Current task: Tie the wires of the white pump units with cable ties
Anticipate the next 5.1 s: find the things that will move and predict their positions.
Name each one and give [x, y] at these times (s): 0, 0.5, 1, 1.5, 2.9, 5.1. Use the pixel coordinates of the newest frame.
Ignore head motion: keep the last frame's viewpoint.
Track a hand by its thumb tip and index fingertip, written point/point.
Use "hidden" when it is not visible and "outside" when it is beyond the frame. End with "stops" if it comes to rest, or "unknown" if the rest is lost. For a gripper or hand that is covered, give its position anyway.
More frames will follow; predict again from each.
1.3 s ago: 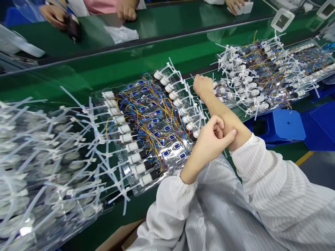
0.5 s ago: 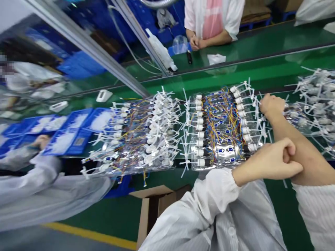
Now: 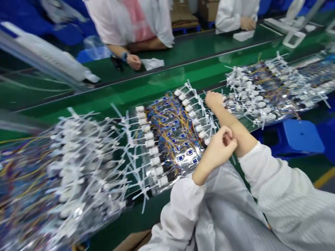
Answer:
left hand: [238, 142]/[232, 139] [239, 141]/[233, 137] [242, 142]/[241, 135] [242, 141]/[242, 137] [248, 149]/[240, 147] [231, 80]/[228, 93]

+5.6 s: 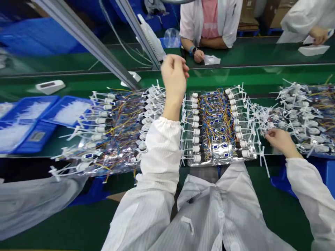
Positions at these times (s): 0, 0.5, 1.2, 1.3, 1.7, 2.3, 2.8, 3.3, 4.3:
translucent tube assembly with white connector: [266, 132] [252, 69] [206, 80] [205, 81] [206, 82] [203, 83] [204, 84] [203, 87] [195, 82]
left hand: [176, 51]/[189, 65] [198, 97]/[194, 96] [202, 92]/[202, 90] [202, 92]/[202, 90] [203, 92]/[202, 92] [202, 92]/[202, 92] stops
right hand: [267, 136]/[267, 138] [232, 80]/[234, 79] [198, 84]/[205, 84] [198, 84]/[205, 84] [198, 86]/[206, 85] [198, 87]/[203, 87] [199, 88]/[204, 87] [198, 90]/[203, 89] [197, 89]/[199, 87]

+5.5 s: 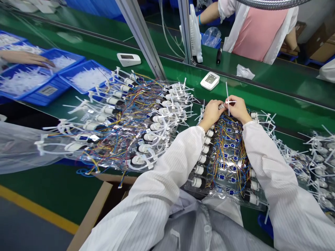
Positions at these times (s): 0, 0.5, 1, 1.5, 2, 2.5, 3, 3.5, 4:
translucent tube assembly with white connector: [228, 102] [227, 93] [215, 92] [211, 95] [211, 94] [212, 96] [216, 95] [212, 95] [214, 94]
left hand: [224, 107]/[224, 105] [223, 103]/[222, 99] [220, 100]/[219, 98] [218, 97]/[217, 101] [217, 97]/[218, 100] [218, 100]/[219, 101] stops
right hand: [224, 105]/[226, 105] [225, 103]/[225, 98] [218, 105]/[221, 102] stops

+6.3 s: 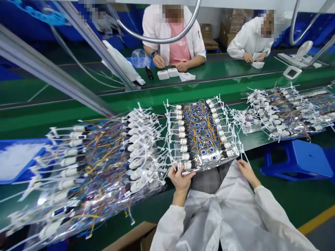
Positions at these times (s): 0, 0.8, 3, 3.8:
left hand: [194, 171]/[183, 167] [197, 185]/[192, 182] unknown
right hand: [236, 162]/[240, 169] [248, 154]/[241, 161] [249, 155]/[250, 162] [232, 165]/[236, 164]

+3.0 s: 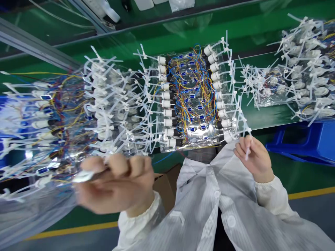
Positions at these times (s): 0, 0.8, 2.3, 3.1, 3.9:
small blue solenoid valve: hidden [216, 154] [217, 157] [219, 153] [210, 138]
translucent tube assembly with white connector: [248, 131] [245, 140] [243, 142] [244, 142] [239, 141]
right hand: [252, 144]/[251, 152] [223, 152]/[231, 151] [222, 157]/[228, 155] [221, 155]/[228, 154] [224, 153]/[224, 137]

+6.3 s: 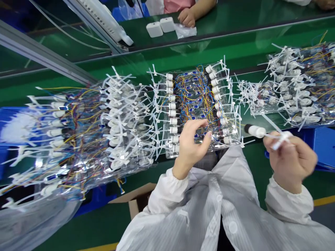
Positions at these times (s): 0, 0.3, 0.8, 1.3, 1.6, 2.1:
white pump unit with tubes and yellow wires: [255, 131] [261, 141] [262, 142] [267, 139] [270, 138] [272, 137]
left hand: [210, 131]/[211, 123] [206, 134]/[208, 131] [226, 111]/[226, 106] [223, 112]/[220, 111] [221, 111]/[218, 110] [218, 111]/[219, 110]
right hand: [280, 143]/[271, 149] [300, 159]/[288, 170] [300, 164]/[287, 174] [308, 153]/[295, 165] [316, 152]/[300, 164] [319, 150]/[303, 161]

